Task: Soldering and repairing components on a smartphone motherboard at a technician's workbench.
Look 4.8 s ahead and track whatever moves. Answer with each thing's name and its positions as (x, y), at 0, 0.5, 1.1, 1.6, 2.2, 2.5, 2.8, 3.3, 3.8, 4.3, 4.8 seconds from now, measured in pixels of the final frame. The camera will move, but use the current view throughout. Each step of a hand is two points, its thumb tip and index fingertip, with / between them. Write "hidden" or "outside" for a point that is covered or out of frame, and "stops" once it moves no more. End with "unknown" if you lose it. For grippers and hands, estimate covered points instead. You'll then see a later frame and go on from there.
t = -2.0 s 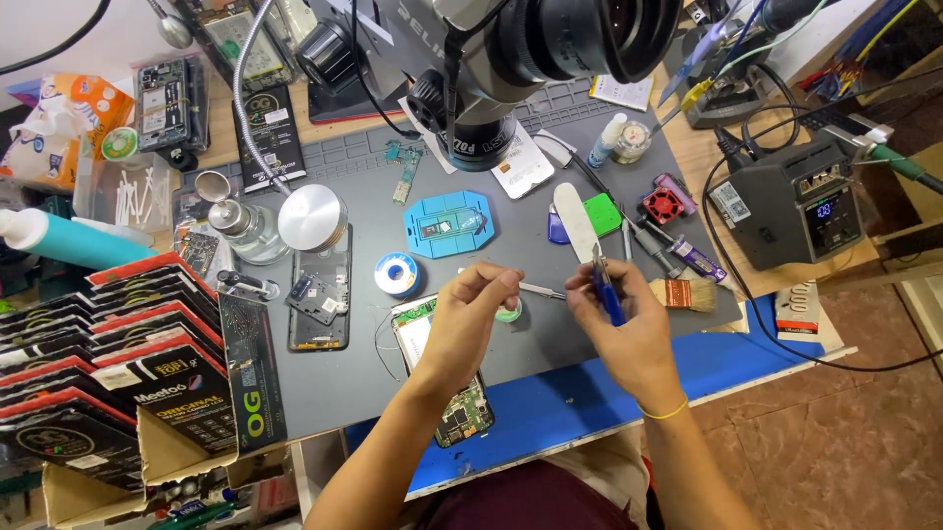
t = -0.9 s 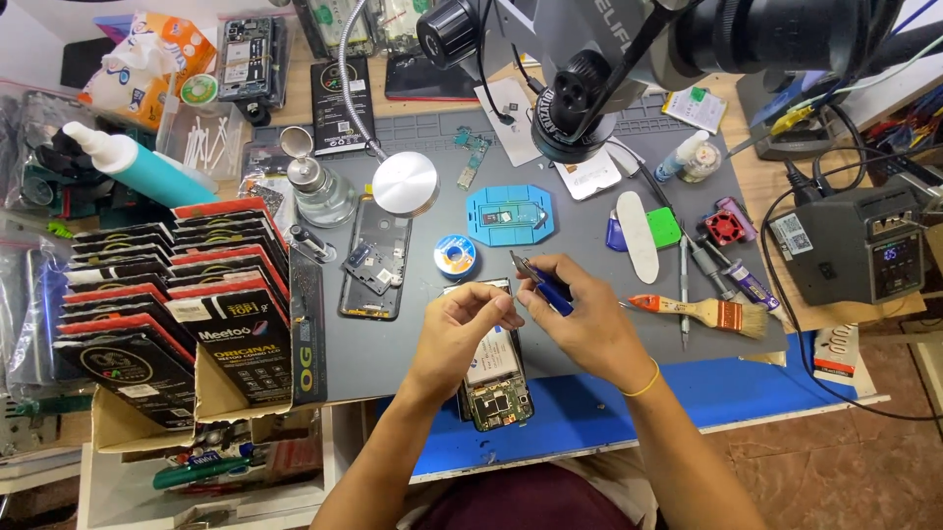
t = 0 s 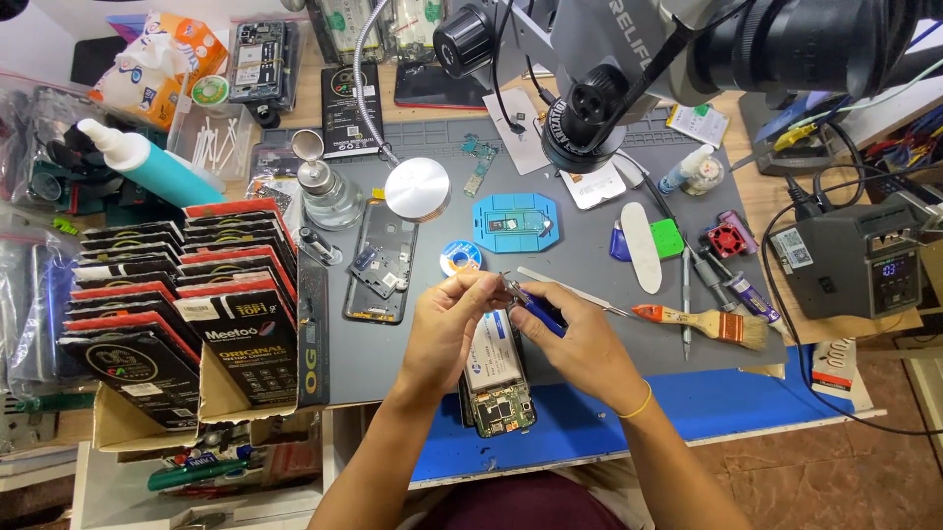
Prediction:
blue-handled flush cutters: (539, 308) (540, 309) (554, 324) (601, 316) (645, 307) (636, 302) (607, 292) (554, 277) (553, 274) (535, 266) (514, 282)
left hand: (490, 277)/(504, 280) (494, 279)/(507, 283) (522, 302)/(519, 289) (575, 284)/(573, 285) (577, 283)/(576, 281) (580, 282)/(581, 278) (543, 270)/(552, 273) (508, 269)/(518, 273) (504, 274)/(511, 272) (490, 268)/(495, 266) (464, 254)/(474, 255)
right hand: (509, 306)/(513, 289) (509, 304)/(511, 299) (527, 329)/(541, 310) (581, 323)/(595, 307) (627, 305)/(642, 287) (611, 303)/(624, 284) (573, 289)/(585, 271) (523, 272)/(533, 254) (523, 269)/(527, 257) (500, 268)/(509, 259) (498, 287)/(503, 254)

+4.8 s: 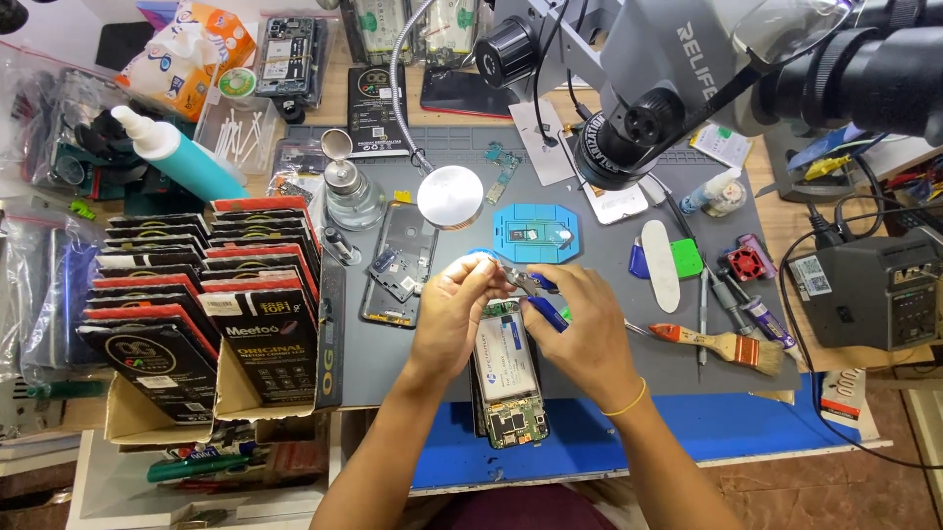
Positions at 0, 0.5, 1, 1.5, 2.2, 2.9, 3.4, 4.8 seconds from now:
blue-handled flush cutters: (541, 296) (541, 297) (549, 307) (549, 315) (550, 313) (549, 313) (547, 312) (523, 264)
left hand: (490, 264)/(500, 265) (493, 266)/(505, 263) (497, 271)/(508, 262) (500, 275)/(512, 275) (490, 263)/(496, 263) (501, 271)/(506, 277) (506, 273)/(512, 277) (485, 237)/(491, 236)
right hand: (524, 300)/(531, 267) (522, 302)/(529, 271) (524, 307)/(523, 300) (524, 316)/(515, 325) (521, 314)/(517, 306) (525, 313)/(522, 296) (523, 310)/(519, 304) (497, 262)/(503, 301)

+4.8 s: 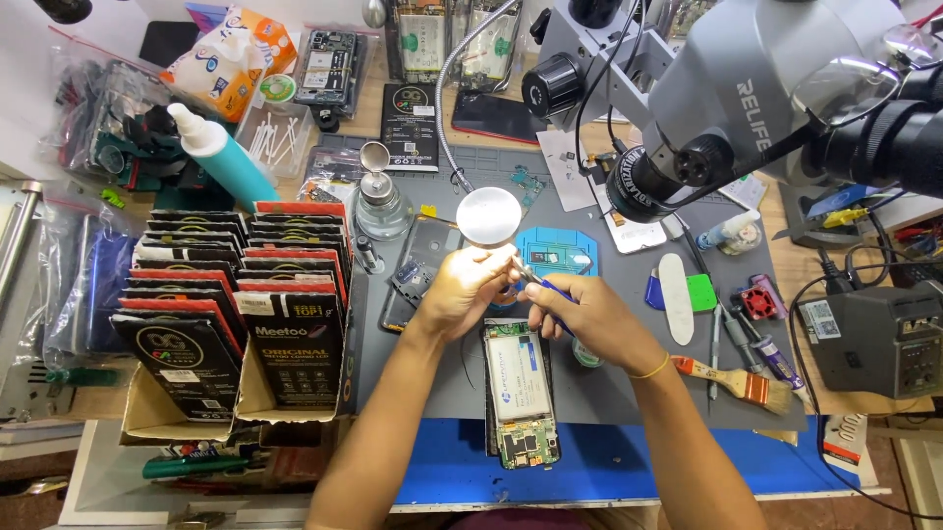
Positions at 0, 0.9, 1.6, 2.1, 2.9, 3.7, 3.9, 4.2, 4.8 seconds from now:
blue-handled flush cutters: (551, 287) (555, 291) (555, 294) (559, 300) (558, 299) (586, 307) (588, 311) (586, 313) (589, 320)
left hand: (513, 257)/(519, 257) (512, 262)/(518, 261) (512, 261)/(521, 260) (514, 266)/(521, 264) (516, 268)/(524, 264) (545, 274)/(553, 267) (559, 280)/(561, 269) (564, 283)/(561, 277) (560, 284)/(561, 280)
right hand: (527, 283)/(528, 322) (530, 286)/(533, 322) (531, 290)/(544, 331) (533, 295)/(536, 331) (537, 292)/(545, 333) (561, 295)/(559, 331) (566, 300)/(566, 314) (564, 303)/(572, 308) (565, 308)/(562, 326)

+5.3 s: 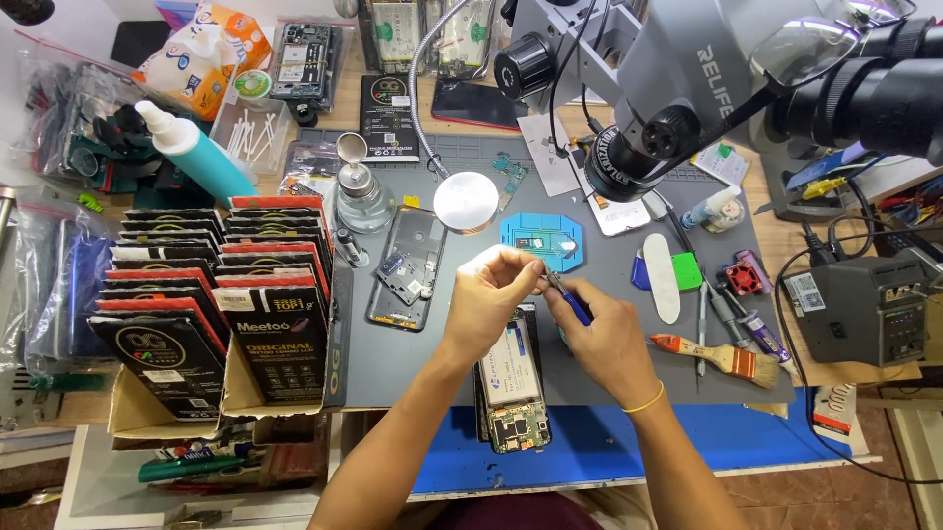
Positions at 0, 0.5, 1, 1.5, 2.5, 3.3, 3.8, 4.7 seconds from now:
blue-handled flush cutters: (572, 299) (571, 300) (588, 307) (618, 308) (628, 307) (647, 311) (652, 305) (657, 311)
left hand: (544, 266)/(545, 262) (545, 268)/(545, 270) (561, 272)/(562, 272) (576, 299)/(568, 288) (589, 287)/(586, 290) (619, 295)/(619, 300) (602, 288)/(605, 292) (623, 323)/(619, 303)
right hand: (545, 286)/(549, 298) (547, 287)/(550, 297) (564, 290)/(562, 328) (600, 297)/(598, 319) (626, 304)/(635, 278) (648, 302)/(646, 288) (637, 308)/(655, 281) (659, 302)/(657, 303)

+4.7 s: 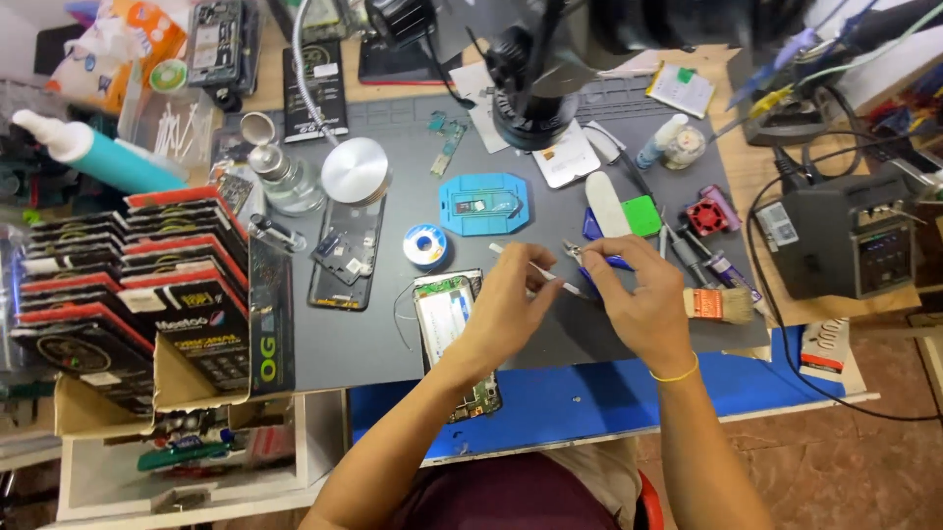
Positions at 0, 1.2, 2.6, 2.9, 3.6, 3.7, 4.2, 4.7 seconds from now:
left hand: (557, 281)/(551, 260) (542, 282)/(548, 277) (515, 264)/(522, 272) (519, 265)/(523, 264) (511, 266)/(516, 266) (510, 268)/(515, 265) (513, 270)/(515, 257) (509, 272)/(508, 270)
right hand: (588, 254)/(586, 256) (556, 288)/(559, 282) (535, 267)/(534, 270) (534, 269)/(529, 260) (529, 271)/(525, 267) (528, 271)/(526, 267) (528, 272)/(526, 265) (522, 276)/(520, 271)

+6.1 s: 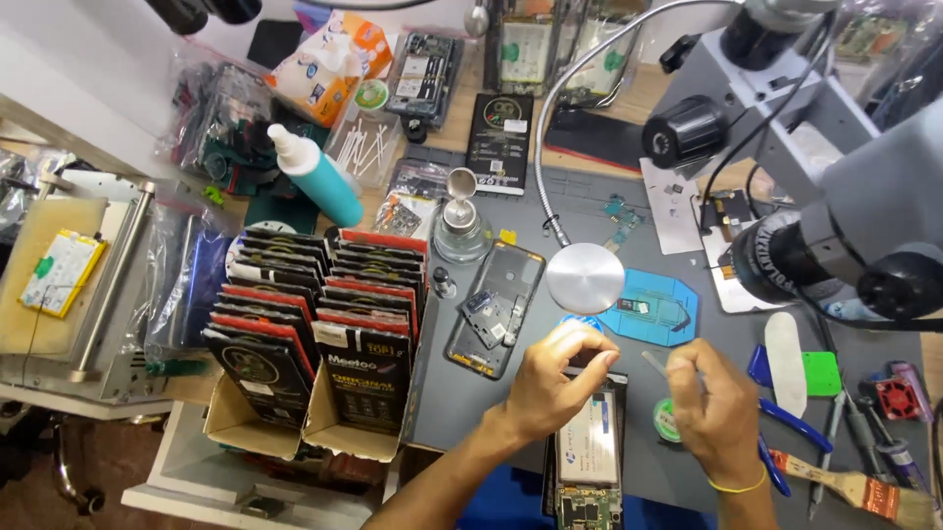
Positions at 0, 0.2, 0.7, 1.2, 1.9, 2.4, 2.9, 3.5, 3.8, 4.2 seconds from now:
small black wire spool: (415, 131) (415, 131) (415, 131) hidden hidden (579, 428) (619, 402) (638, 410) (630, 413) (630, 412)
left hand: (611, 355)/(610, 360) (599, 352)/(600, 355) (440, 336)/(440, 314) (434, 127)/(429, 122) (427, 111)/(425, 117) (575, 467)/(589, 398) (609, 411)/(622, 388) (631, 429)/(626, 400) (636, 439)/(631, 401) (631, 453)/(632, 407)
right hand: (685, 364)/(676, 383) (709, 360)/(730, 400) (703, 369)/(711, 388) (700, 411)/(695, 403) (738, 425)/(733, 412) (696, 485)/(704, 446) (672, 453)/(675, 420) (646, 440)/(653, 397) (650, 434)/(644, 405) (641, 431)/(640, 404)

